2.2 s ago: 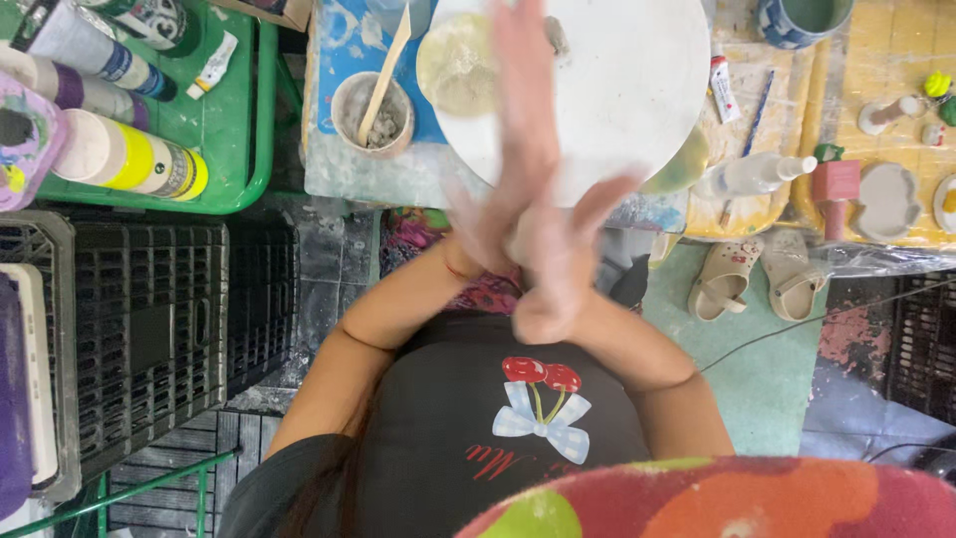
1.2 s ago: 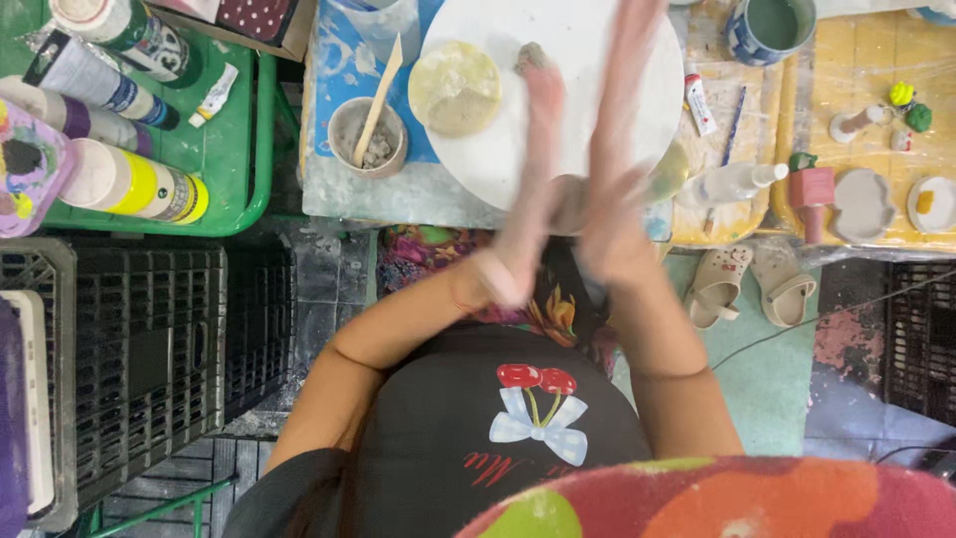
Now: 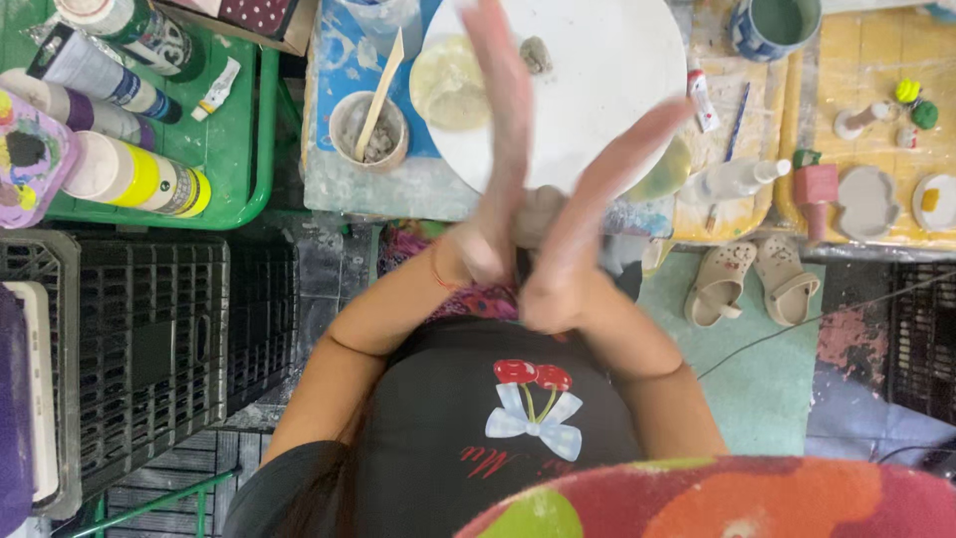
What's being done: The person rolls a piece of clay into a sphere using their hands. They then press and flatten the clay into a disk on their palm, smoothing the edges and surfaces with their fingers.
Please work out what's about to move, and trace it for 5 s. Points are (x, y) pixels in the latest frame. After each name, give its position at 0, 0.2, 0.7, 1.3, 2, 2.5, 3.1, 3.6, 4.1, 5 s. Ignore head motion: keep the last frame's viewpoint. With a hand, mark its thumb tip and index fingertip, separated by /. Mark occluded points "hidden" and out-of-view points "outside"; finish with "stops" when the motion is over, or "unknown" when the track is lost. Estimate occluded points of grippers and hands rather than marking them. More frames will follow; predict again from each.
large piece of gray clay: (539, 217) (542, 213) (550, 204) (533, 235) (558, 202) (525, 238) (572, 219) (558, 213) (523, 225) (545, 221)
left hand: (521, 285)/(539, 122) (528, 315)/(561, 152) (432, 222)/(512, 67) (455, 210)/(491, 55) (412, 215)/(508, 72) (444, 193)/(485, 59) (510, 200)/(550, 79) (439, 220)/(501, 89) (422, 215)/(497, 73) (517, 186)/(541, 60)
right hand: (548, 246)/(633, 98) (597, 173)/(615, 51) (581, 168)/(665, 51) (525, 263)/(618, 157) (590, 176)/(693, 100) (541, 226)/(637, 160) (600, 191)/(702, 133) (604, 170)/(711, 122) (555, 196)/(658, 153) (582, 228)/(643, 153)

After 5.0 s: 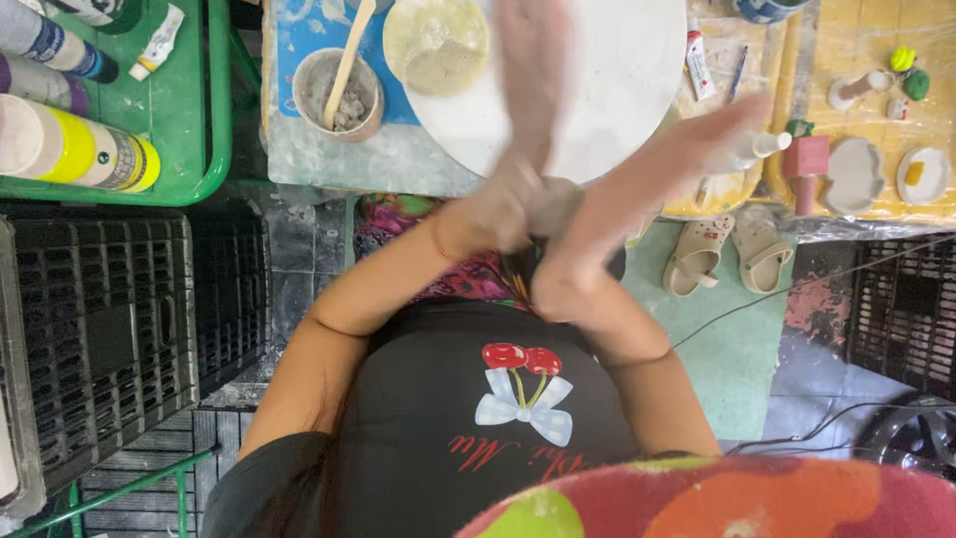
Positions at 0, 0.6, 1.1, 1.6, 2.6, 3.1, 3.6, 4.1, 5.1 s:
large piece of gray clay: (551, 206) (557, 192) (555, 214) (557, 223) (531, 214) (576, 193) (561, 207) (572, 192) (570, 204)
left hand: (533, 172)/(558, 21) (463, 203)/(515, 49) (589, 189)/(579, 49) (532, 176)/(560, 49) (467, 158)/(522, 28) (538, 184)/(529, 49) (558, 174)/(606, 103) (502, 162)/(527, 54) (522, 267)/(590, 113)
right hand: (587, 213)/(653, 130) (643, 146)/(738, 47) (546, 247)/(650, 134) (541, 219)/(701, 106) (528, 211)/(626, 143) (611, 153)/(669, 96) (661, 106)/(733, 59) (625, 172)/(613, 54) (610, 129)/(587, 71)

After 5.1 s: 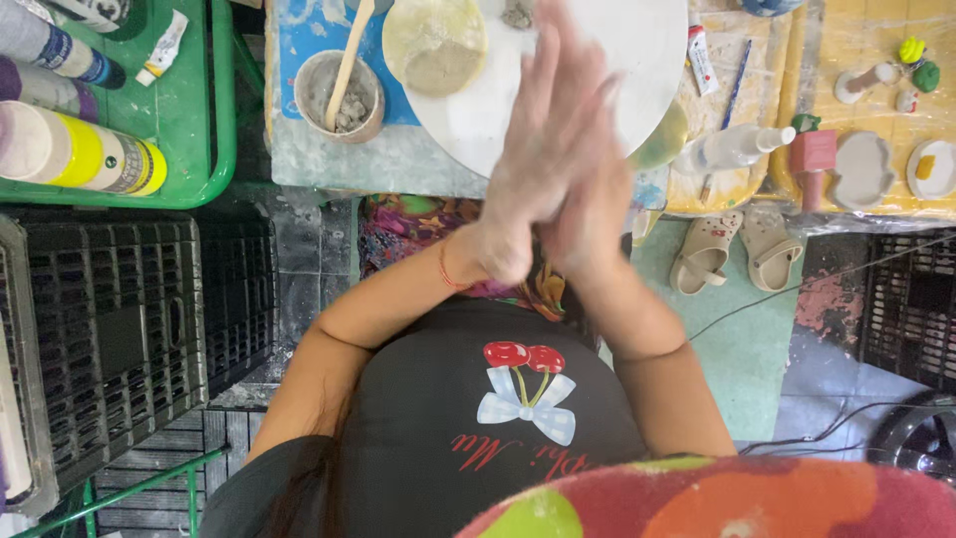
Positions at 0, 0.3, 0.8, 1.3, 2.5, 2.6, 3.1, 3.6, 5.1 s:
large piece of gray clay: (563, 196) (562, 200) (584, 166) (543, 175) (562, 164) (521, 190) (563, 167) (547, 203) (516, 211)
left hand: (514, 262)/(578, 101) (535, 187)/(570, 68) (489, 189)/(521, 32) (527, 146)/(555, 53) (459, 147)/(537, 88) (444, 118)/(535, 86) (551, 128)/(571, 57) (499, 136)/(554, 54) (431, 137)/(467, 11)
right hand: (604, 118)/(582, 58) (662, 168)/(646, 59) (607, 145)/(578, 67) (566, 132)/(619, 18) (580, 141)/(669, 75) (566, 151)/(653, 97) (680, 131)/(665, 39) (582, 167)/(575, 86) (506, 270)/(598, 124)

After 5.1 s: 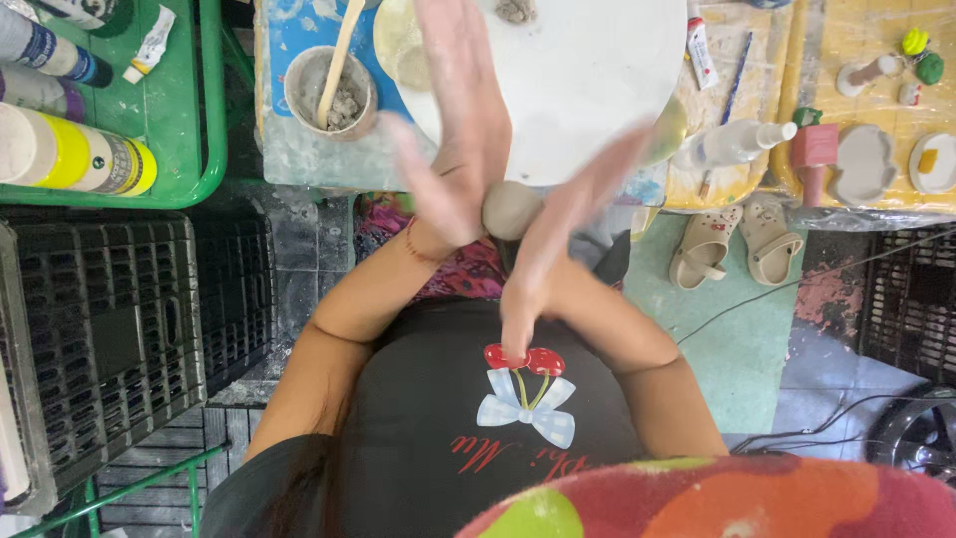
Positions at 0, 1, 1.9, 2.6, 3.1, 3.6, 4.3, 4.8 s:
large piece of gray clay: (511, 211) (524, 214) (544, 195) (558, 207) (544, 224) (533, 217) (571, 163) (550, 215)
left hand: (419, 135)/outside (498, 138)/(559, 25) (436, 214)/(523, 58) (499, 193)/(573, 60) (474, 209)/(536, 72) (495, 196)/(562, 65) (492, 108)/(592, 66) (528, 113)/(612, 77)
right hand: (501, 271)/(595, 118) (485, 345)/(553, 217) (529, 236)/(640, 80) (510, 306)/(601, 167) (531, 312)/(625, 181) (532, 265)/(595, 144) (558, 196)/(618, 12) (598, 264)/(738, 166)

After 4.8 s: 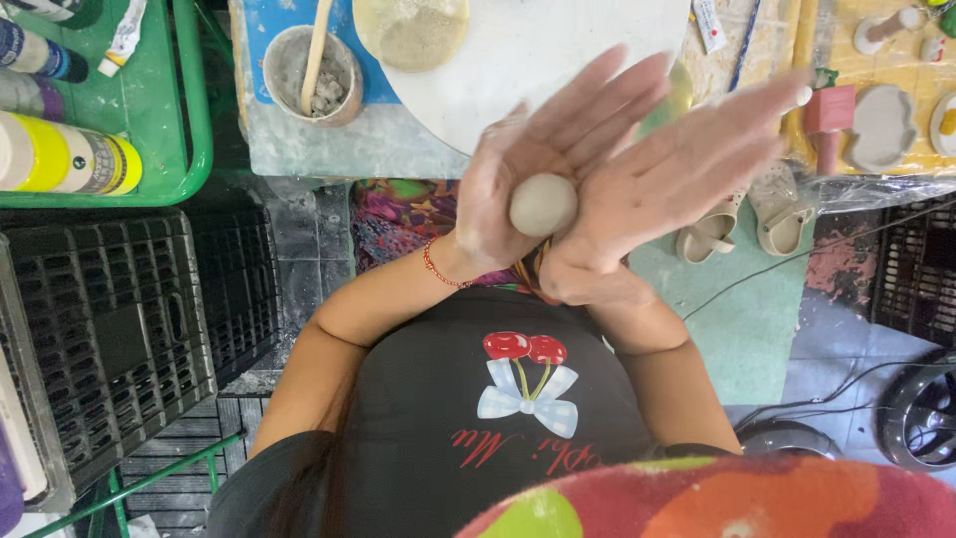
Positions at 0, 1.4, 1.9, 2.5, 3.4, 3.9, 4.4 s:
large piece of gray clay: (542, 205) (558, 190) (532, 207) (533, 190) (558, 225) (589, 191) (521, 217)
left hand: (515, 98)/(604, 55) (488, 235)/(506, 56) (474, 149)/(500, 26) (477, 108)/(553, 68) (477, 96)/(523, 32) (457, 74)/outside (482, 99)/(547, 20)
right hand: (593, 254)/(738, 147) (640, 161)/(618, 40) (615, 216)/(665, 80) (593, 189)/(564, 35) (664, 143)/(671, 20) (675, 122)/(686, 15) (555, 174)/(578, 79)

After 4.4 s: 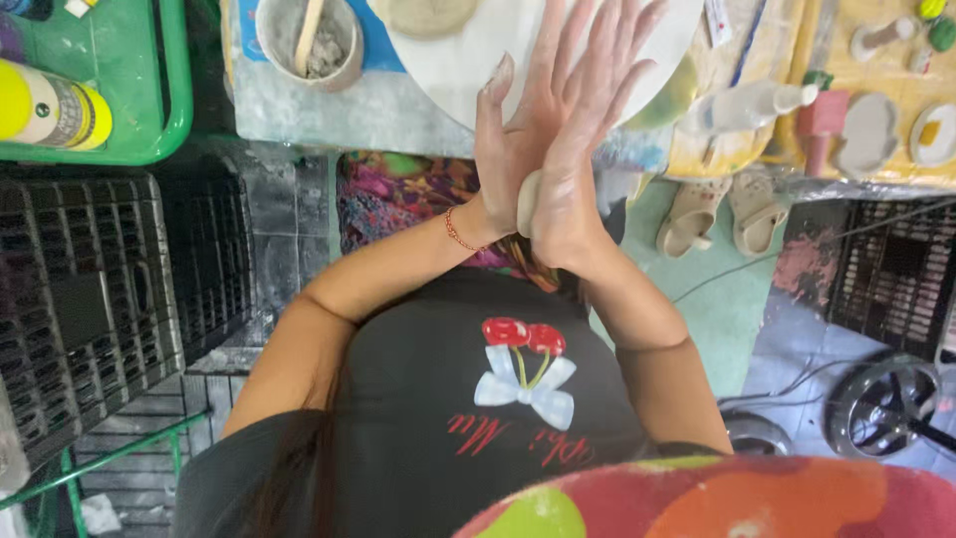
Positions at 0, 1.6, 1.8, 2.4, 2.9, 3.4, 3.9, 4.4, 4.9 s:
large piece of gray clay: (532, 203) (542, 155) (544, 166) (548, 196) (533, 181) (529, 171) (531, 164) (594, 143) (590, 163)
left hand: (499, 75)/outside (487, 73)/(555, 2) (497, 107)/(562, 37) (523, 128)/(577, 42) (500, 67)/(584, 11) (498, 89)/(550, 38) (492, 82)/(570, 19) (481, 36)/outside (515, 117)/(549, 20)
right hand: (576, 159)/(599, 62) (671, 119)/(713, 67) (548, 158)/(594, 55) (623, 196)/(613, 98) (541, 157)/(610, 20) (596, 126)/(602, 36) (530, 142)/outside (526, 182)/(581, 151) (610, 114)/(619, 29)

